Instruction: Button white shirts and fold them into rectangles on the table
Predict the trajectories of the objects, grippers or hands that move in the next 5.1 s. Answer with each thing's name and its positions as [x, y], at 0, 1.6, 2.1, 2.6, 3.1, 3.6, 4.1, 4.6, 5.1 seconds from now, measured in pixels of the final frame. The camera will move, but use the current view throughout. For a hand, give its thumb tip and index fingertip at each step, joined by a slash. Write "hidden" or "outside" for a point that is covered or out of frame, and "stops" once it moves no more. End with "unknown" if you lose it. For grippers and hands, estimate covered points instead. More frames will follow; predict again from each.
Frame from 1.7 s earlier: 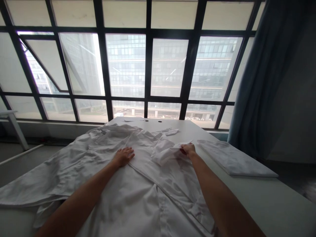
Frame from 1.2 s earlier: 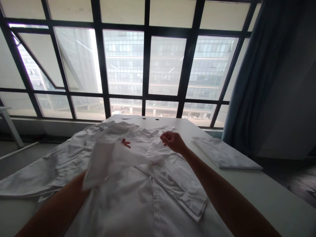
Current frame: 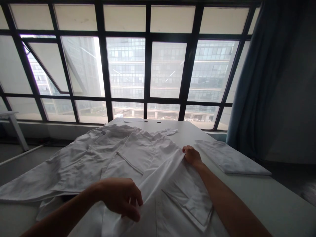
white button-up shirt: [151, 184] [149, 168] [149, 176] [150, 182] [151, 181] [151, 183] [153, 181] [150, 171] [150, 170]
right hand: [188, 153]/[184, 153] [171, 136]/[170, 138] [168, 145]/[170, 141] [180, 155]/[182, 150] [187, 155]/[188, 154] [191, 154]/[191, 155] [176, 155]/[177, 150] [167, 141]/[169, 139] [167, 139]/[168, 137]

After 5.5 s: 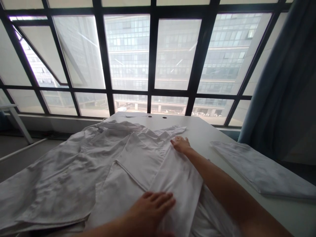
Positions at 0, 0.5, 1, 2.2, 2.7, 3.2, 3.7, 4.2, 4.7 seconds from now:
white button-up shirt: [157, 186] [158, 179] [157, 182] [168, 219] [173, 229] [196, 228] [193, 231] [174, 218] [175, 236]
left hand: [168, 221]/[173, 195] [143, 142]/[139, 136] [143, 152]/[141, 144] [109, 205]/[101, 199] outside/[96, 234] outside [173, 229]/[165, 224] outside/[166, 198] outside/[176, 233]
right hand: [171, 140]/[174, 136] [179, 148]/[181, 143] [180, 148]/[181, 145] [220, 187]/[229, 192] [226, 195]/[234, 194] [226, 196]/[232, 193] [246, 217]/[227, 197] [178, 215]/[171, 183] outside

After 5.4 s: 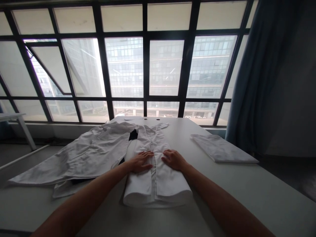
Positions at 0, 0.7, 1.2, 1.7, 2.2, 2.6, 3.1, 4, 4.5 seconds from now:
white button-up shirt: [155, 160] [154, 162] [153, 161] [154, 162] [155, 167] [157, 169] [159, 172] [155, 168] [155, 170]
left hand: [152, 167]/[156, 156] [146, 205]/[155, 172] [144, 191]/[144, 192] [148, 189]/[151, 188] [149, 180]/[152, 164] [150, 202]/[158, 170] [155, 183]/[156, 168] [152, 150]/[152, 144] [149, 145]/[148, 141]
right hand: [162, 158]/[162, 155] [163, 163]/[164, 161] [162, 204]/[152, 187] [165, 180]/[162, 179] [159, 170]/[158, 162] [160, 182]/[158, 163] [161, 165]/[160, 155] [157, 168]/[155, 158] [147, 180]/[143, 168]

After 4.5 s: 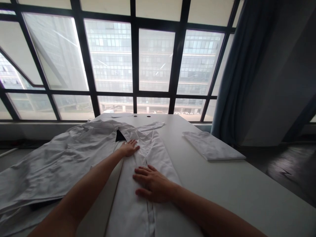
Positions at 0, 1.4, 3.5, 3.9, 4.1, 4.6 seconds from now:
white button-up shirt: [146, 176] [152, 163] [148, 149] [147, 159] [148, 158] [150, 156]
left hand: [139, 147]/[138, 142] [163, 138]/[160, 133] [125, 149]/[131, 158] [131, 152]/[129, 155] [134, 143]/[133, 142] [131, 162]/[126, 155]
right hand: [136, 195]/[131, 177] [138, 195]/[133, 173] [169, 148]/[166, 156] [164, 155]/[164, 154] [165, 150]/[163, 147] [168, 160]/[171, 155]

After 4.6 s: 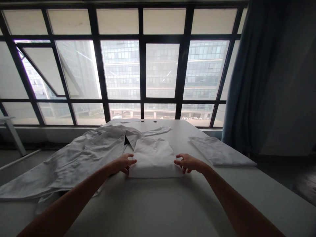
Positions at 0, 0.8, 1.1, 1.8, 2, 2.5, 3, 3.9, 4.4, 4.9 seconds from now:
white button-up shirt: [155, 158] [154, 160] [154, 161] [152, 158] [152, 158] [152, 161] [147, 165] [166, 172] [161, 168] [172, 179]
left hand: [138, 162]/[134, 157] [135, 176]/[134, 171] [134, 178]/[133, 175] [151, 178]/[151, 164] [144, 172]/[145, 163] [129, 163]/[130, 155] [151, 181]/[149, 165] [147, 176]/[150, 175] [138, 155]/[139, 152] [143, 148]/[140, 152]
right hand: [173, 162]/[176, 157] [177, 172]/[176, 165] [178, 176]/[177, 169] [152, 168]/[153, 156] [161, 161]/[163, 153] [159, 167]/[167, 172] [162, 163]/[161, 157] [175, 158]/[181, 154] [174, 158]/[178, 153] [181, 157]/[184, 155]

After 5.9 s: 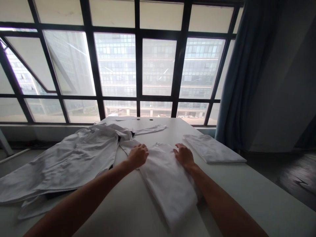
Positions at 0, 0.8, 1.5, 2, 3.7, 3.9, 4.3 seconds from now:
white button-up shirt: [167, 176] [163, 175] [162, 177] [161, 178] [165, 174] [172, 174] [184, 154]
left hand: [149, 153]/[148, 153] [157, 154]/[156, 148] [147, 153]/[144, 147] [159, 197]/[164, 178] [144, 176]/[142, 164] [144, 179]/[145, 166] [144, 180]/[145, 167]
right hand: [174, 149]/[175, 146] [163, 157]/[168, 152] [166, 153]/[169, 148] [166, 153]/[169, 149] [174, 151]/[176, 158] [181, 150]/[182, 152] [191, 131]/[191, 131]

